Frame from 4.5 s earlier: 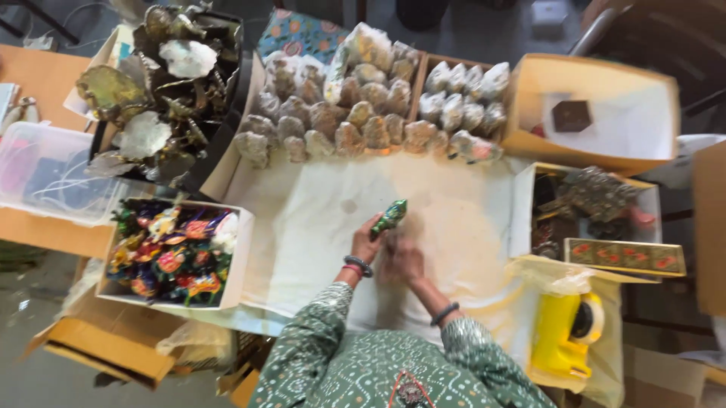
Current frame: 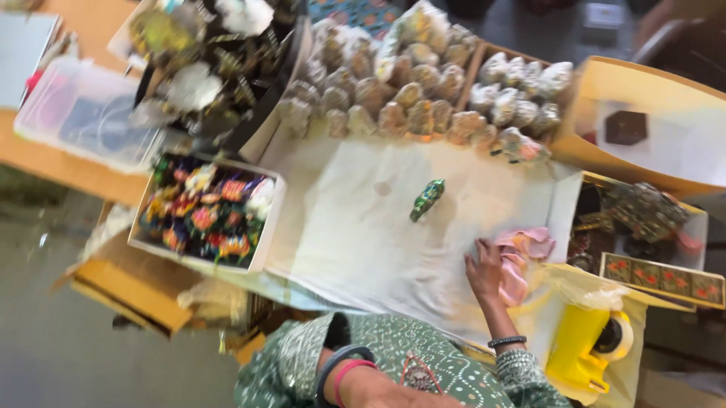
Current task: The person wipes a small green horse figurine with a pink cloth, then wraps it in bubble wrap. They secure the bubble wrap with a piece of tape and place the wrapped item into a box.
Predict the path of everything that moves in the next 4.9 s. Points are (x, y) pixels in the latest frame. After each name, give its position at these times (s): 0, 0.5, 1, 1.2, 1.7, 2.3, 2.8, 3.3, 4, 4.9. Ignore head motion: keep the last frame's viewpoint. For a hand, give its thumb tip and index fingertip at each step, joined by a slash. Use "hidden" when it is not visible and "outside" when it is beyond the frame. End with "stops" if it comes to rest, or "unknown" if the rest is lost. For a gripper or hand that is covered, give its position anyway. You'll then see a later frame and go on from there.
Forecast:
bubble wrap sheet: hidden hidden hidden hidden (210, 295) (160, 298) (299, 251) (376, 225) (404, 228) (414, 244)
right hand: (467, 254)/(477, 239) (468, 255)/(477, 244) (469, 259)/(477, 248) (473, 259)/(480, 251) (475, 261)/(479, 253) (413, 250)/(417, 239) (342, 255)/(330, 236) (418, 235)/(420, 230) (462, 235)/(470, 228) (424, 241)/(429, 211)

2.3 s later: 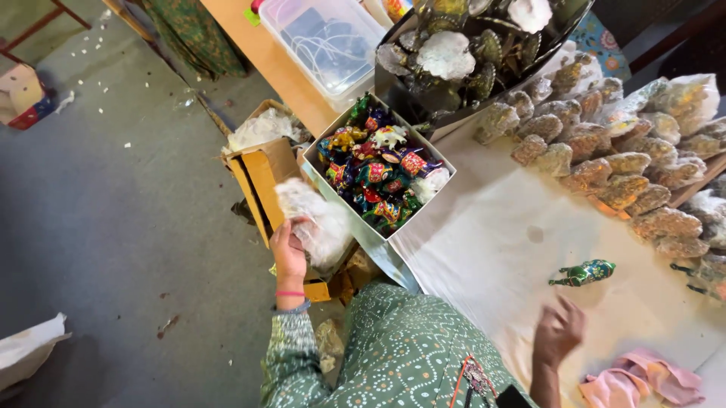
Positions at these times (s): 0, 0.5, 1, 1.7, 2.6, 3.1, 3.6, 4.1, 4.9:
bubble wrap sheet: (314, 223) (477, 253) (541, 264) (566, 282) (581, 305) (580, 284) (541, 280) (574, 288) (578, 292)
left hand: (285, 222)/(300, 219) (468, 246)/(477, 222) (523, 251)/(532, 217) (517, 243)/(526, 218) (582, 276)/(579, 283) (555, 230)/(559, 236) (544, 218)/(546, 220) (555, 253)/(567, 259) (546, 261)/(561, 262)
right hand: (548, 304)/(558, 295) (510, 277)/(492, 251) (565, 294)/(568, 289) (620, 320)/(631, 317) (598, 308)/(611, 282) (612, 317)/(619, 307) (589, 313)/(574, 282) (625, 315)/(619, 295) (601, 340)/(637, 333)

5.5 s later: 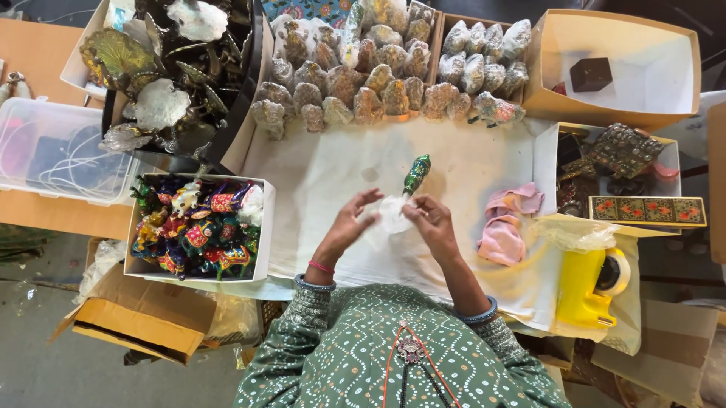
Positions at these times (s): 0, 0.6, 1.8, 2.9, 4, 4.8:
bubble wrap sheet: (392, 215) (404, 213) (407, 216) (410, 204) (413, 218) (409, 193)
left hand: (380, 215)/(377, 188) (399, 222)/(396, 213) (395, 186)/(406, 189) (366, 175)/(380, 173) (416, 195)/(421, 200) (372, 157)/(378, 159)
right hand: (407, 210)/(407, 205) (405, 213)/(406, 193) (564, 364)/(563, 362) (462, 184)/(456, 188) (428, 202)/(426, 186) (450, 191)/(451, 185)

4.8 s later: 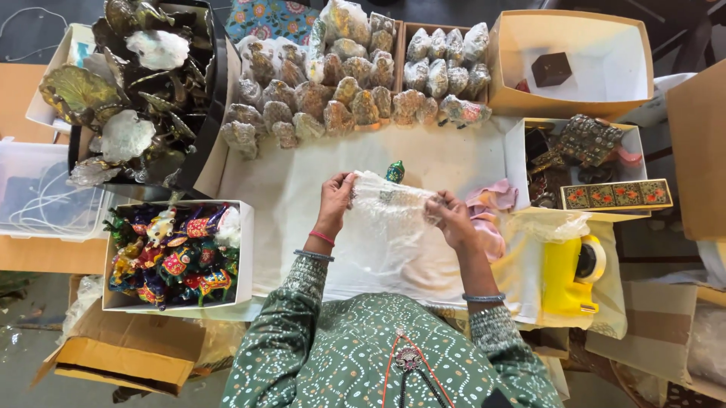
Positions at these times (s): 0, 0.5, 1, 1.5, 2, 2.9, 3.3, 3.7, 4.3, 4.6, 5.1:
green horse figurine: (394, 176) (394, 176) (394, 176) (394, 176) (394, 176) (397, 189) (389, 190) (391, 205) (397, 203) (394, 206) (391, 214)
bubble wrap sheet: (391, 206) (399, 188) (396, 184) (400, 195) (406, 209) (393, 189) (387, 194) (391, 206) (384, 199) (388, 203) (386, 210)
left hand: (352, 174)/(359, 175) (369, 164)/(368, 145) (369, 160)/(371, 140) (417, 196)/(413, 166) (401, 210)/(411, 173) (399, 214)/(391, 188) (391, 213)/(387, 204) (379, 205)/(385, 208) (371, 213)/(391, 214) (383, 234)/(387, 235) (395, 232)/(389, 237)
right hand: (431, 202)/(432, 196) (431, 165)/(439, 150) (429, 165)/(435, 154) (427, 210)/(420, 215) (427, 223)/(430, 225) (413, 204)/(395, 173) (403, 198)/(393, 164) (406, 206)/(410, 187) (414, 197)/(413, 200) (409, 210)/(422, 195) (432, 240)/(428, 224)

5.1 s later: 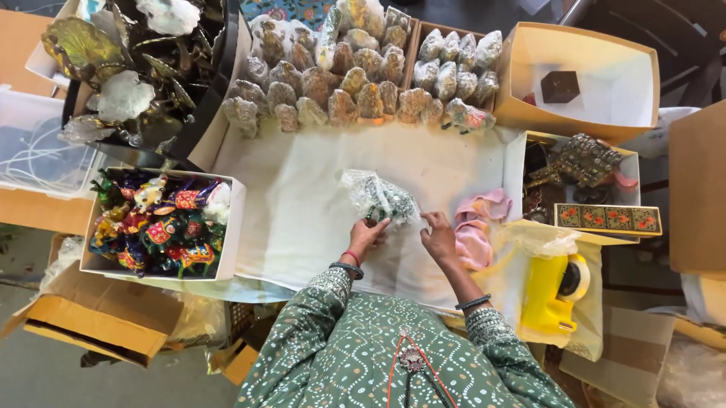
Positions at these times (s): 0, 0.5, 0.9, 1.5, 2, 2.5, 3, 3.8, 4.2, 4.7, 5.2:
green horse figurine: (386, 199) (374, 196) (384, 197) (390, 206) (391, 205) (393, 207) (395, 208) (395, 215) (391, 212) (387, 205) (386, 213)
bubble wrap sheet: (380, 196) (370, 196) (378, 201) (391, 202) (392, 200) (395, 202) (395, 202) (392, 210) (390, 207) (389, 204) (388, 211)
left hand: (387, 220)/(380, 225) (379, 230)/(380, 231) (360, 204)/(341, 187) (379, 211)/(375, 213) (381, 229)/(384, 215) (384, 209)/(376, 202) (387, 208)/(376, 206) (386, 198)/(384, 195) (391, 204)/(387, 203) (389, 207)/(372, 190) (392, 213)/(385, 185)
right hand: (424, 230)/(421, 214) (385, 212)/(379, 184) (403, 203)/(401, 200) (393, 203)/(401, 203) (398, 212)/(384, 202) (399, 218)/(386, 205) (400, 230)/(389, 204) (398, 218)/(399, 207) (392, 229)/(394, 218) (402, 183)/(407, 172) (395, 211)/(396, 207)

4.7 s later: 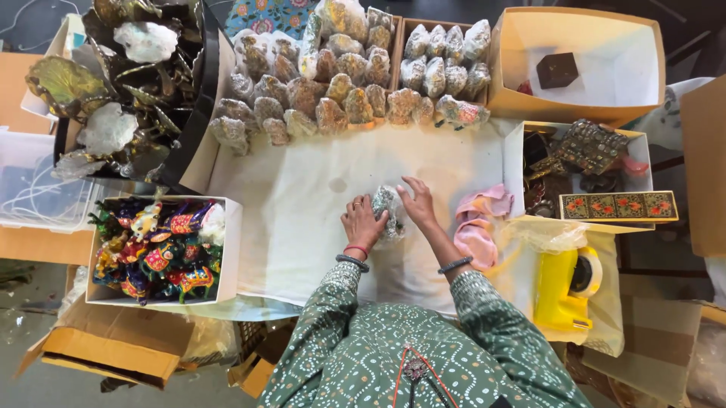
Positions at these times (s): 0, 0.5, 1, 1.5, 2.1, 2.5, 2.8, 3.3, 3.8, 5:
green horse figurine: (386, 211) (385, 219) (386, 214) (388, 219) (371, 217) (362, 217) (362, 217) (375, 231) (389, 228) (402, 238)
bubble wrap sheet: (387, 210) (387, 217) (386, 212) (388, 217) (371, 213) (362, 211) (362, 213) (375, 227) (388, 226) (402, 237)
left hand: (387, 213)/(369, 197) (391, 219)/(381, 191) (391, 218)/(393, 205) (389, 216)/(390, 197) (375, 214)/(376, 199) (360, 211)/(354, 201) (365, 211)/(366, 207) (372, 216)/(381, 219) (384, 217)/(371, 199) (412, 264)/(392, 226)
right hand: (398, 187)/(403, 176) (394, 216)/(395, 212) (395, 231)/(396, 214) (392, 218)/(395, 211) (377, 224)/(379, 206) (367, 227)/(367, 210) (367, 238)/(367, 218) (381, 213)/(376, 198) (392, 211)/(394, 194) (403, 230)/(406, 229)

